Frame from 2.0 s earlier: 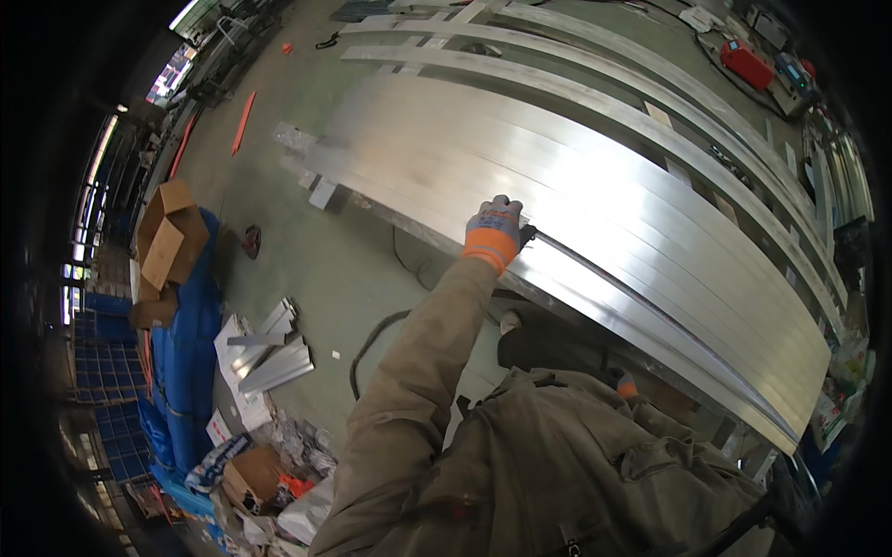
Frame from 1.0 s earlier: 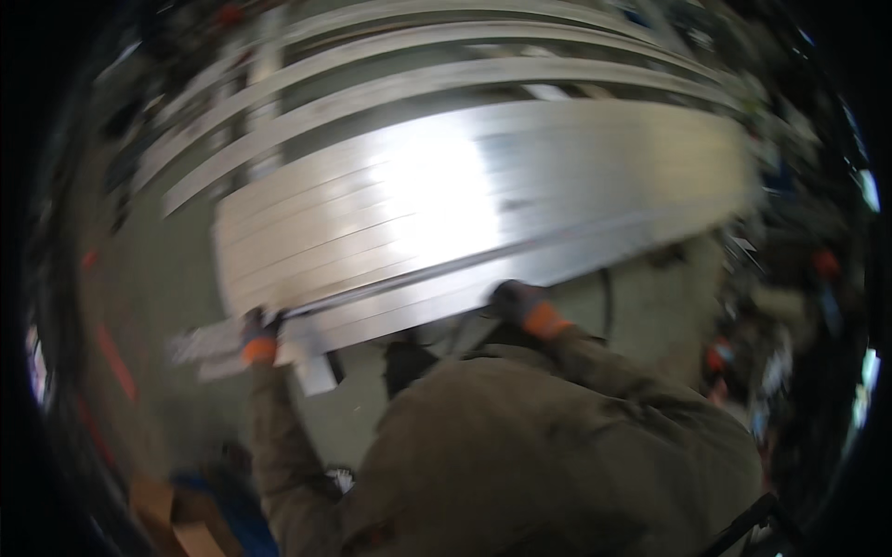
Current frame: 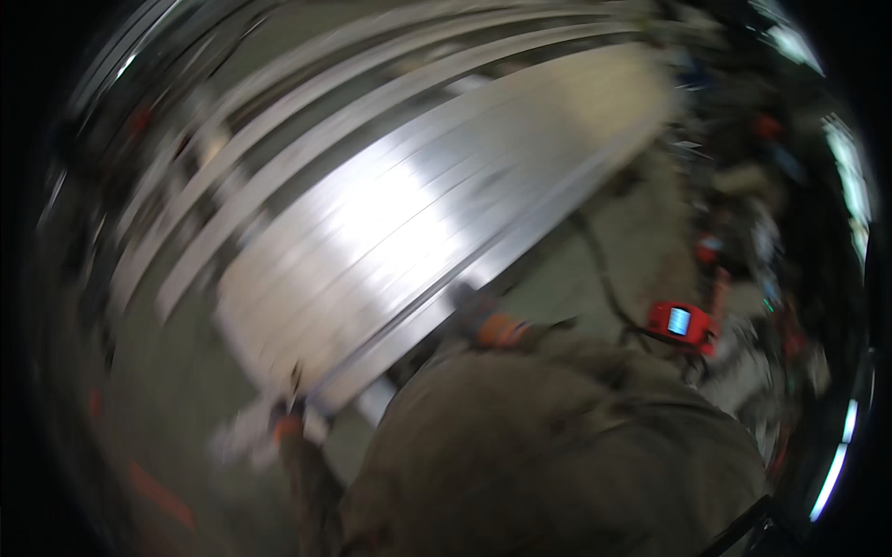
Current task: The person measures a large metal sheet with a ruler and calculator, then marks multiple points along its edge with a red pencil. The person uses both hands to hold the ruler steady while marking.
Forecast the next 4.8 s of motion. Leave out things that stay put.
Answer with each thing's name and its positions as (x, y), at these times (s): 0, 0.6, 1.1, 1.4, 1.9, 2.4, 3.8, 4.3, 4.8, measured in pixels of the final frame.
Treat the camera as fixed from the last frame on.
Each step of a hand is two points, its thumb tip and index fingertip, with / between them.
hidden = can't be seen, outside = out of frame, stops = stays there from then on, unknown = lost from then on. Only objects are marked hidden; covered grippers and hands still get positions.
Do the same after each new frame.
metal tape measure: (449, 278) (427, 305) (424, 306) (425, 304) (428, 304) (541, 86) stops
left hand: (298, 394)/(282, 395) (297, 408)/(283, 410) (284, 399)/(287, 406) (286, 392)/(289, 397) (276, 396)/(284, 400) (313, 445)/(330, 444) (517, 274)/(509, 268) (580, 217)/(580, 212) (638, 189)/(637, 190)
right hand: (459, 325)/(449, 300) (443, 337)/(426, 311) (446, 342)/(426, 311) (450, 338)/(428, 308) (456, 336)/(429, 306) (447, 335)/(430, 310) (626, 357)/(623, 360) (609, 341)/(606, 344) (644, 297)/(639, 300)

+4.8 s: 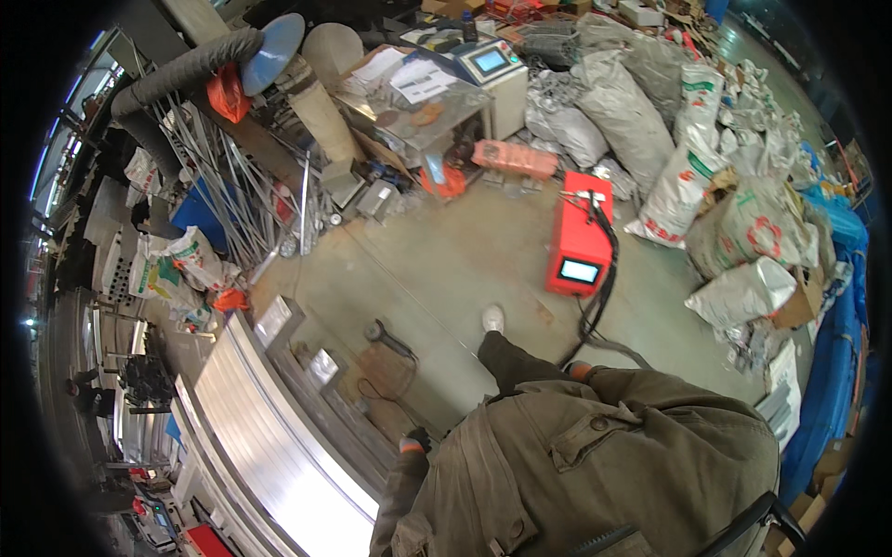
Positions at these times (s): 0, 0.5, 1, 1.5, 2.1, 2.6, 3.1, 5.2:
black calculator: hidden hidden (403, 102) (403, 102) (395, 114) (358, 76) (321, 111) (261, 459)
left hand: (425, 428)/(423, 422) (397, 308)/(397, 311) (399, 130)/(402, 133) (405, 134)/(407, 138) (384, 133)/(384, 138) (350, 124)/(353, 128) (325, 186)/(336, 174) (316, 481)/(296, 454)
right hand: (564, 382)/(566, 380) (519, 267)/(520, 277) (527, 298)/(533, 302) (479, 198)/(481, 203) (453, 135)/(456, 136) (367, 104)/(358, 109) (316, 135)/(322, 153) (284, 425)/(277, 441)

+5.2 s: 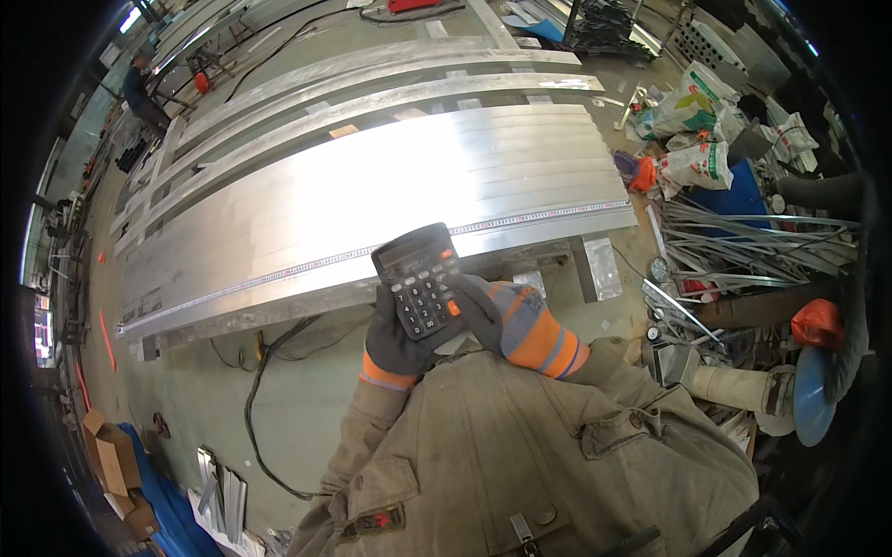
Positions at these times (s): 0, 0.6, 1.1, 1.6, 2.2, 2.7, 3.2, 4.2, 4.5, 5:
black calculator: (421, 283) (331, 256) (321, 252) (329, 235) (331, 231) (342, 233) (355, 238) stops
left hand: (380, 287)/(425, 269) (297, 259)/(339, 245) (289, 251)/(330, 240) (344, 267)/(334, 231) (332, 249)/(340, 223) (302, 243)/(351, 220) (319, 238)/(361, 226) (353, 264)/(360, 238) (337, 258)/(369, 244) (366, 283)/(358, 243)
right hand: (460, 306)/(446, 279) (366, 284)/(362, 264) (362, 277)/(378, 275) (382, 248)/(385, 246) (391, 244)/(388, 226) (398, 250)/(392, 223) (392, 244)/(387, 220) (373, 282)/(354, 262) (361, 281)/(343, 257) (367, 278)/(348, 253)

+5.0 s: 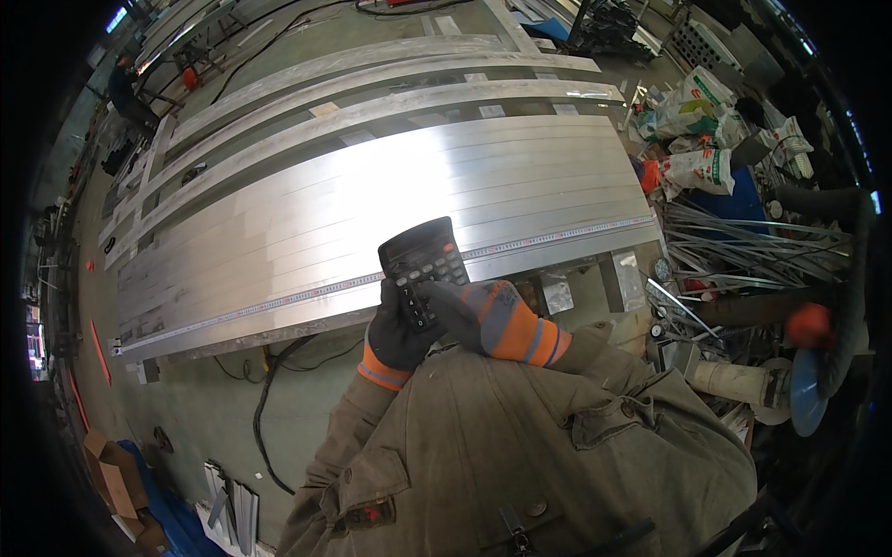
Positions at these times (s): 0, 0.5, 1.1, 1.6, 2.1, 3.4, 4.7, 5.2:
black calculator: (424, 267) (414, 274) (410, 277) (408, 282) (416, 284) (464, 296) (688, 437) (751, 433)
left hand: (442, 320)/(427, 276) (372, 281)/(418, 262) (402, 295)/(414, 272) (389, 295)/(414, 269) (374, 285)/(420, 267) (460, 318)/(439, 286) (656, 387)/(656, 394) (708, 425)/(720, 405)
right hand: (439, 314)/(418, 288) (452, 297)/(443, 264) (446, 319)/(428, 294) (445, 306)/(438, 278) (457, 305)/(464, 296) (477, 318)/(475, 309) (604, 433)/(592, 436) (657, 458)/(660, 456)

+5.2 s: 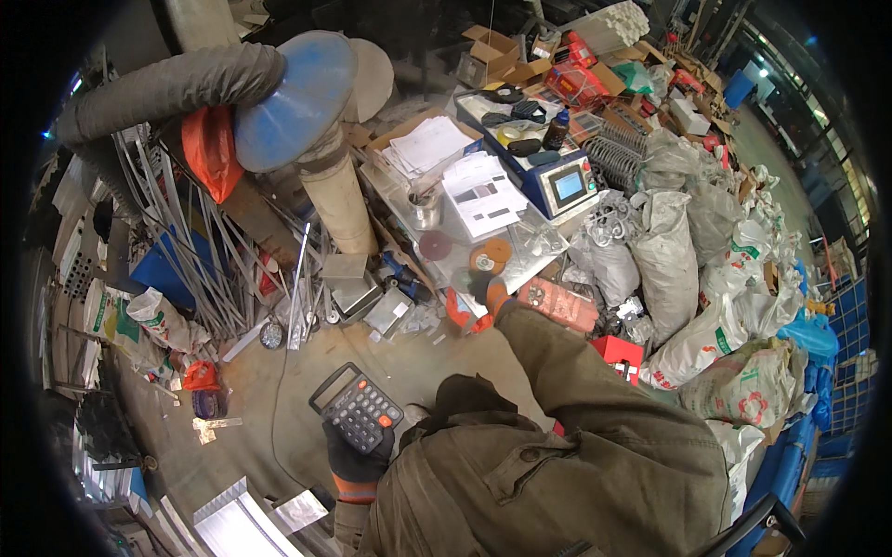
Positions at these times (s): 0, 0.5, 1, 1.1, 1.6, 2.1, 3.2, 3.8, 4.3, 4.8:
black calculator: (357, 408) (326, 328) (318, 393) (307, 429) outside outside stops
red pencil: hidden hidden hidden hidden hidden hidden (267, 454) (250, 473) (251, 476) (257, 477)
left hand: (387, 428)/(353, 404) (355, 384)/(345, 365) (356, 422)/(340, 411) (333, 461)/(321, 448) (288, 556)/outside (282, 543)/(275, 541) outside outside stops
right hand: (468, 289)/(464, 282) (446, 195)/(444, 199) (455, 193)/(452, 189) (461, 185)/(457, 183) (448, 292)/(448, 295) (386, 382)/(387, 379) (267, 471)/(266, 468) (253, 489)/(250, 487) (257, 496)/(252, 495) (261, 494)/(258, 493)

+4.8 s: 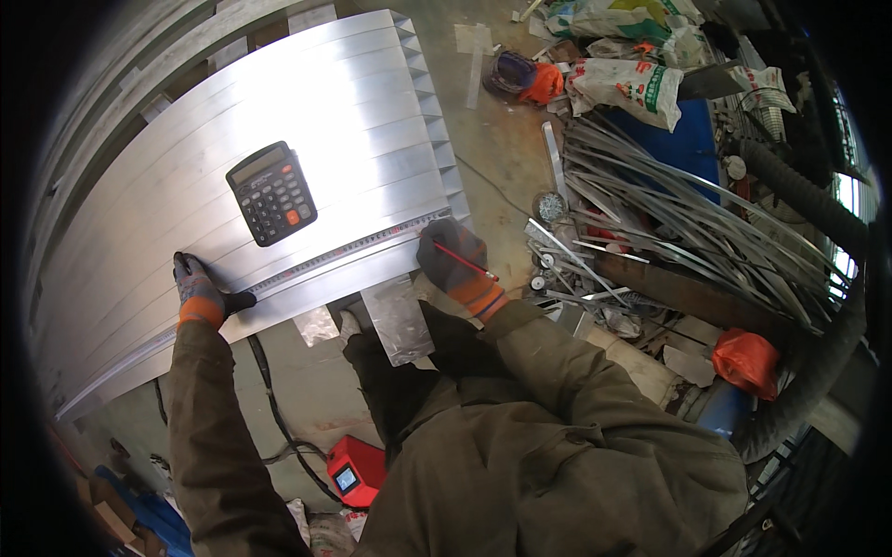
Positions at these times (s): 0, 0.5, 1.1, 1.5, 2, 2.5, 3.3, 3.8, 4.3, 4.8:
red pencil: (466, 260) (462, 263) (461, 261) (383, 283) (359, 530) (386, 459) (318, 276) (291, 285) (308, 276) (325, 266)
right hand: (424, 235)/(428, 232) (424, 237)/(428, 237) (422, 236)/(420, 227) (334, 259)/(325, 243) (287, 427)/(271, 402) (308, 402)/(295, 386) (315, 256)/(305, 236) (290, 274)/(276, 259) (303, 256)/(294, 232) (321, 245)/(311, 216)

